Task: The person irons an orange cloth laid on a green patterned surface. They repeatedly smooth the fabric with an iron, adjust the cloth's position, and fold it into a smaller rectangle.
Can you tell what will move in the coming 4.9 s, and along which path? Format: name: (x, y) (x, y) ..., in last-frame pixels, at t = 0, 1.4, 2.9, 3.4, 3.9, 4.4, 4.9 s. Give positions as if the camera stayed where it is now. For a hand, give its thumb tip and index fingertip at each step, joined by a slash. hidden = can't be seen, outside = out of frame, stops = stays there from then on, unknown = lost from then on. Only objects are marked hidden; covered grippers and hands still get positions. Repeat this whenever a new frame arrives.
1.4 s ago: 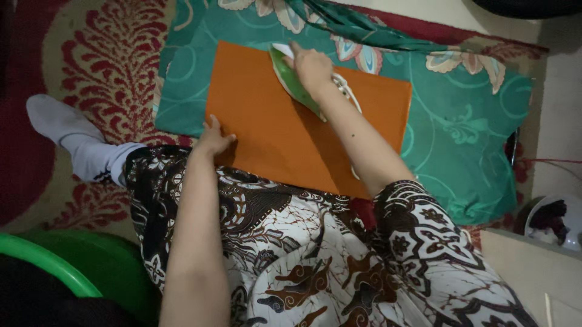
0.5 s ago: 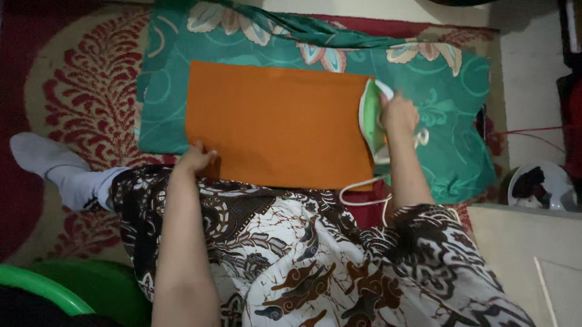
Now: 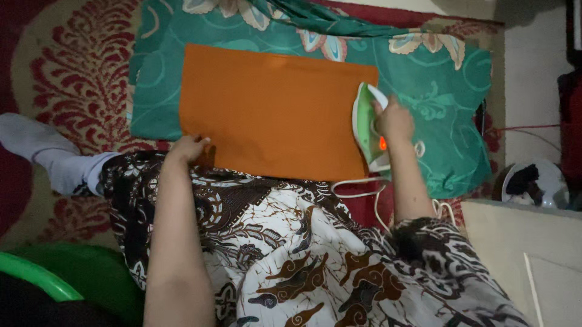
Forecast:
green and white iron: (371, 125) (278, 129) (243, 88) (351, 100) (364, 92) (395, 126) (436, 87)
left hand: (209, 140)/(200, 138) (208, 141)/(201, 146) (218, 141)/(211, 140) (216, 135)/(212, 136) (214, 136)/(208, 134) (211, 135)/(201, 131) (205, 138)/(197, 136)
right hand: (375, 103)/(390, 103) (276, 118)/(286, 108) (241, 71)/(248, 62) (365, 73)/(380, 75) (374, 65)/(387, 68) (400, 109)/(416, 109) (432, 98)/(445, 94)

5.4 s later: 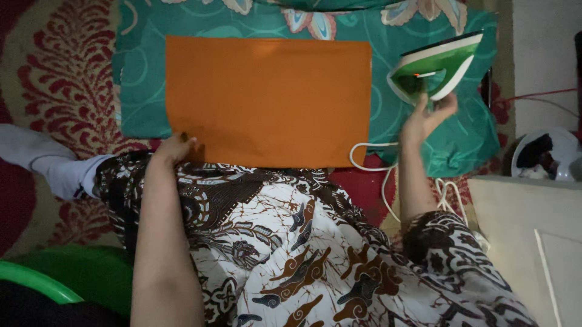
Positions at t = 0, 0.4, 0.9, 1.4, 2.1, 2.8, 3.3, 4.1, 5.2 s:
orange striped cloth: (268, 103) (276, 102) (270, 103) (257, 71) (262, 82) (255, 80) (285, 74) (311, 68) (311, 86)
green and white iron: (435, 68) (424, 82) stops
left hand: (194, 139)/(186, 135) (191, 138)/(180, 126) (181, 120)/(181, 112) (168, 100)/(163, 91) (182, 116)/(179, 109) (169, 118)/(167, 112) (277, 72)/(257, 45) (296, 146)/(286, 112) (273, 113)/(282, 114)
right hand: (424, 94)/(451, 89) (363, 112)/(391, 98) (347, 100)/(354, 84) (353, 67)/(380, 30) (245, 163)/(238, 136) (348, 123)/(337, 113) (319, 92)/(301, 88) (358, 103)/(366, 93) (311, 124)/(313, 115)

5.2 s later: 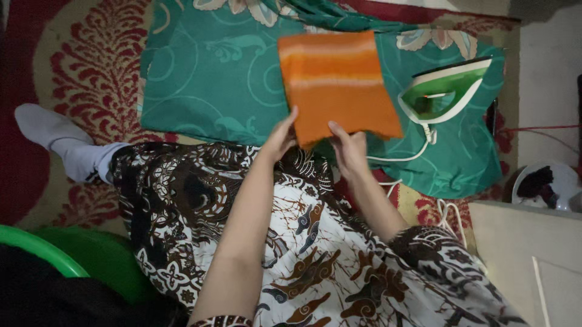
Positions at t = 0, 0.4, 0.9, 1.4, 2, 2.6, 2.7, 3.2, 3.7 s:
orange striped cloth: (336, 87) (325, 91) (310, 79) (308, 80) (309, 83) (305, 88) (301, 90) stops
green and white iron: (443, 91) (443, 91) (443, 91) (443, 91) (443, 91) (399, 66) (373, 87) (259, 70) (252, 110)
left hand: (294, 111)/(301, 114) (257, 94)/(252, 82) (257, 116)/(241, 109) (248, 109)/(240, 110) (246, 117)/(238, 121) (254, 111)/(247, 113) (252, 113)/(244, 114) (245, 122)/(233, 123) (225, 103)/(225, 105)
right hand: (332, 124)/(334, 116) (382, 104)/(377, 83) (368, 114)/(371, 111) (368, 106)/(374, 105) (394, 124)/(419, 116) (418, 83)/(432, 72) (388, 79)/(407, 72) (263, 54)/(271, 37) (257, 92)/(262, 77)

